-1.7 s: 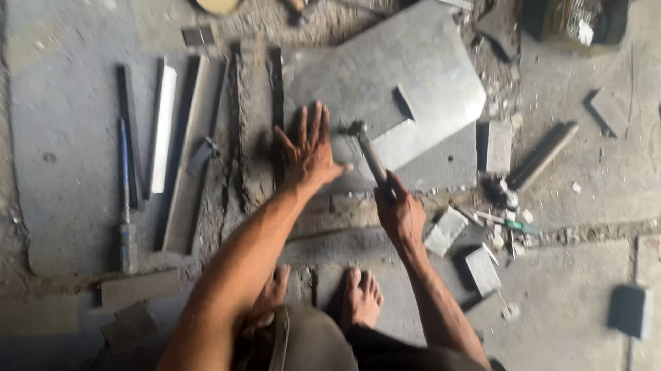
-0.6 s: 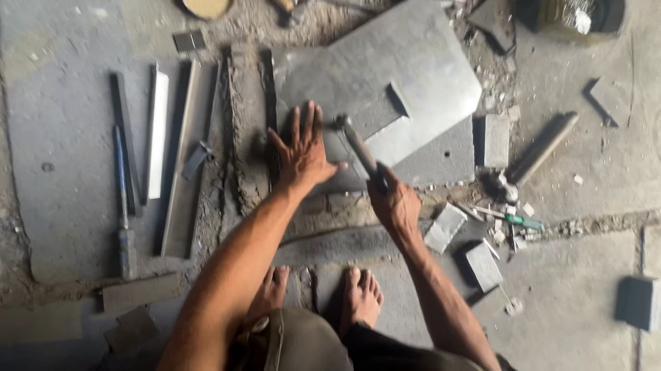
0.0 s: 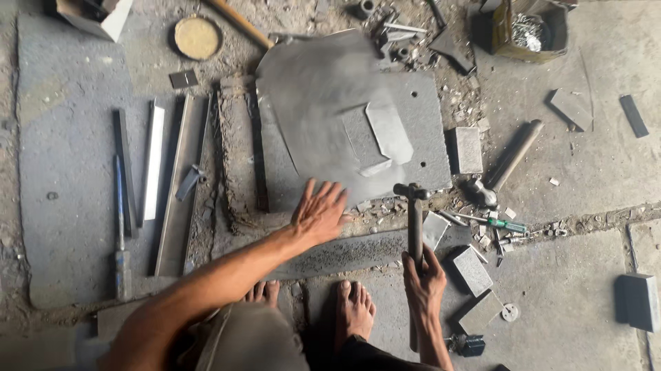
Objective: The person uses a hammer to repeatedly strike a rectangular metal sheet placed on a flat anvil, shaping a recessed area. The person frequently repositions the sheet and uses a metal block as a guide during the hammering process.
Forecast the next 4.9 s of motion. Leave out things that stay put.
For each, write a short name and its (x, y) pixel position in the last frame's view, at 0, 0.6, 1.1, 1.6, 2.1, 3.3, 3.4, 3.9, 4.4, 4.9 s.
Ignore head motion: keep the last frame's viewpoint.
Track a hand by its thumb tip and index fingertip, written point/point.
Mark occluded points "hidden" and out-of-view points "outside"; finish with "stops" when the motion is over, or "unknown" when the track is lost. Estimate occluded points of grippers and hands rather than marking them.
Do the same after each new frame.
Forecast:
metal sheet with rectangular cutout: (330, 118) (340, 163) (345, 165) (348, 160) (342, 164) (335, 161) stops
ball-peen hammer with dark handle: (415, 247) (410, 252) (438, 198) (407, 229) (398, 180) (386, 187) (400, 185) (382, 203) (398, 181) (363, 171)
left hand: (352, 206)/(341, 190) (331, 214)/(308, 166) (342, 213)/(312, 148) (346, 208)/(313, 144) (344, 211)/(307, 147) (340, 207)/(298, 146) (340, 209)/(296, 149) (336, 206)/(294, 144) (337, 209)/(298, 141) (340, 210)/(297, 146)
right hand: (405, 253)/(417, 240) (399, 257)/(399, 254) (435, 199)/(442, 182) (394, 191)/(396, 173) (393, 177)/(396, 154) (388, 184)/(386, 163) (389, 186)/(390, 163) (376, 210)/(376, 182) (387, 188)/(405, 161) (359, 176)/(367, 146)

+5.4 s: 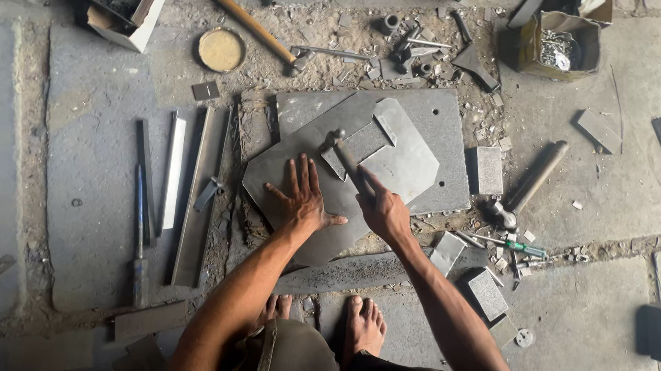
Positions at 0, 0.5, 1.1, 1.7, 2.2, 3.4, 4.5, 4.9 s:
ball-peen hammer with dark handle: (365, 189) (386, 218) (387, 222) (366, 211) (360, 190) (376, 211) (372, 201) (373, 194)
left hand: (346, 227)/(305, 161) (344, 225)/(305, 160) (344, 223)/(304, 158) (340, 210)/(302, 145) (342, 211)/(304, 148) stops
right hand: (363, 190)/(372, 162) (377, 221)/(386, 191) (384, 226)/(392, 198) (367, 230)/(378, 203) (356, 202)/(362, 177) (378, 229)/(388, 209) (376, 226)/(382, 202) (371, 218)/(380, 195)

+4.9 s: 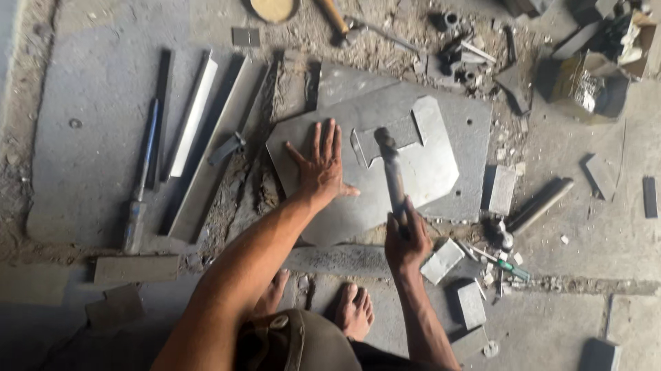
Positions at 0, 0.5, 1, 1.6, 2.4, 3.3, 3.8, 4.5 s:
ball-peen hammer with dark handle: (397, 191) (392, 176) (388, 172) (383, 180) (388, 197) (385, 214) (382, 189) (382, 183)
right hand: (388, 214)/(404, 193) (385, 195)/(398, 172) (382, 189)/(394, 164) (382, 205)/(395, 181) (382, 216)/(394, 194) (383, 232)/(396, 211) (383, 213)/(393, 188) (381, 199)/(391, 174)

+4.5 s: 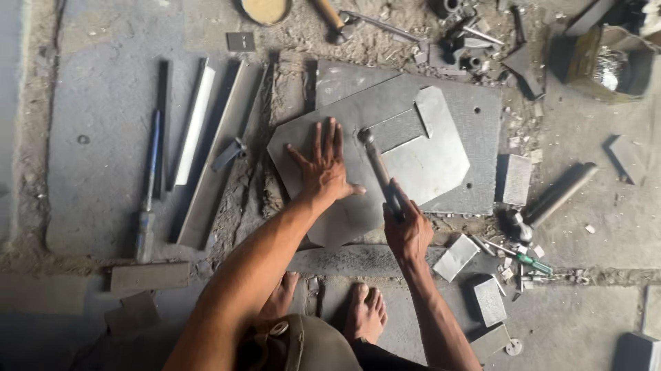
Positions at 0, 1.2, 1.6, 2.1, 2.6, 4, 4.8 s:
metal sheet with rectangular cutout: (368, 160) (387, 108) (355, 134) (353, 136) (350, 134) (349, 130) (339, 140)
ball-peen hammer with dark handle: (385, 183) (475, 312) (402, 210) (382, 180) (384, 189) (387, 217) (440, 211)
left hand: (364, 195)/(335, 125) (341, 200)/(361, 189) (309, 218)/(340, 200) (315, 220)/(340, 203) (313, 219)/(340, 202) (309, 217)/(340, 197) (299, 226)/(328, 207)
right hand: (384, 199)/(394, 173) (463, 314)/(487, 304) (399, 232)/(414, 209) (385, 201)/(393, 180) (385, 211)/(398, 188) (387, 241)/(401, 217) (435, 231)/(453, 213)

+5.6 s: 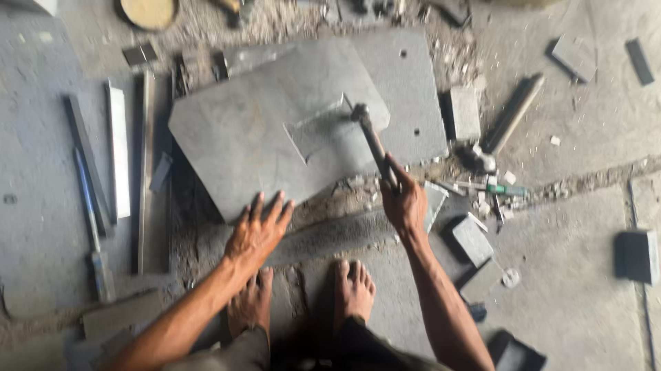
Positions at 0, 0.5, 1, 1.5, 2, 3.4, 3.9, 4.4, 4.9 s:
metal sheet with rectangular cutout: (277, 128) (283, 114) (280, 123) (280, 122) (283, 155) (315, 161) (275, 139) (271, 147) (269, 132)
ball-peen hammer with dark handle: (380, 158) (380, 137) (372, 125) (395, 177) (407, 270) (401, 245) (407, 305) (402, 327) (399, 289)
left hand: (270, 222)/(290, 196) (269, 219)/(291, 193) (265, 221)/(289, 194) (272, 225)/(292, 199) (246, 126)/(228, 87) (260, 156)/(249, 158) (230, 163)/(217, 163) (214, 179)/(198, 174) (197, 191)/(181, 181)
right hand: (385, 180)/(391, 155) (383, 162)/(391, 134) (375, 148)/(384, 123) (394, 203)/(408, 179) (441, 222)/(446, 212) (396, 250)/(408, 234) (412, 302)/(425, 291) (412, 297)/(424, 286) (528, 286)/(543, 278)

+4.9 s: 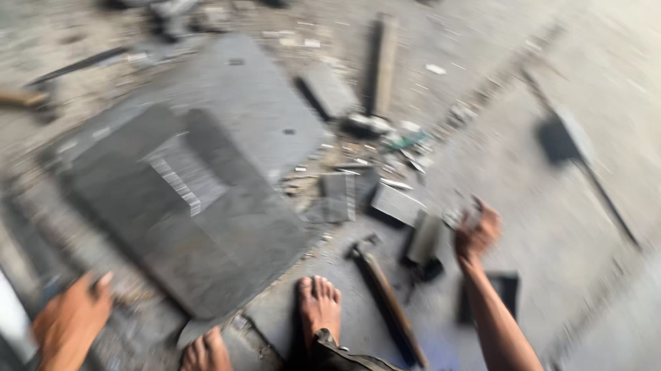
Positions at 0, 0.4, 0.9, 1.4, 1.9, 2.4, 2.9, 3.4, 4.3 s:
metal sheet with rectangular cutout: (186, 211) (186, 211) (186, 211) (186, 211) (186, 211) (186, 211) (186, 211) (166, 210) outside
long rectangular metal block: outside outside outside outside outside (309, 131) (293, 121) (280, 112) (287, 83)
left hand: (106, 278)/(90, 276) (136, 208)/(124, 205) (204, 5)/outside (243, 50)/(218, 18) (236, 51)/(214, 23) (200, 36)/outside (195, 138)/(176, 98) (123, 226)/(97, 234) outside
right hand: (467, 212)/(475, 199) (392, 175)/(400, 160) (297, 35)/(299, 6) outside outside (315, 105)/(323, 102) (285, 148)/(299, 115) (277, 154)/(290, 122) (294, 127)/(311, 92)

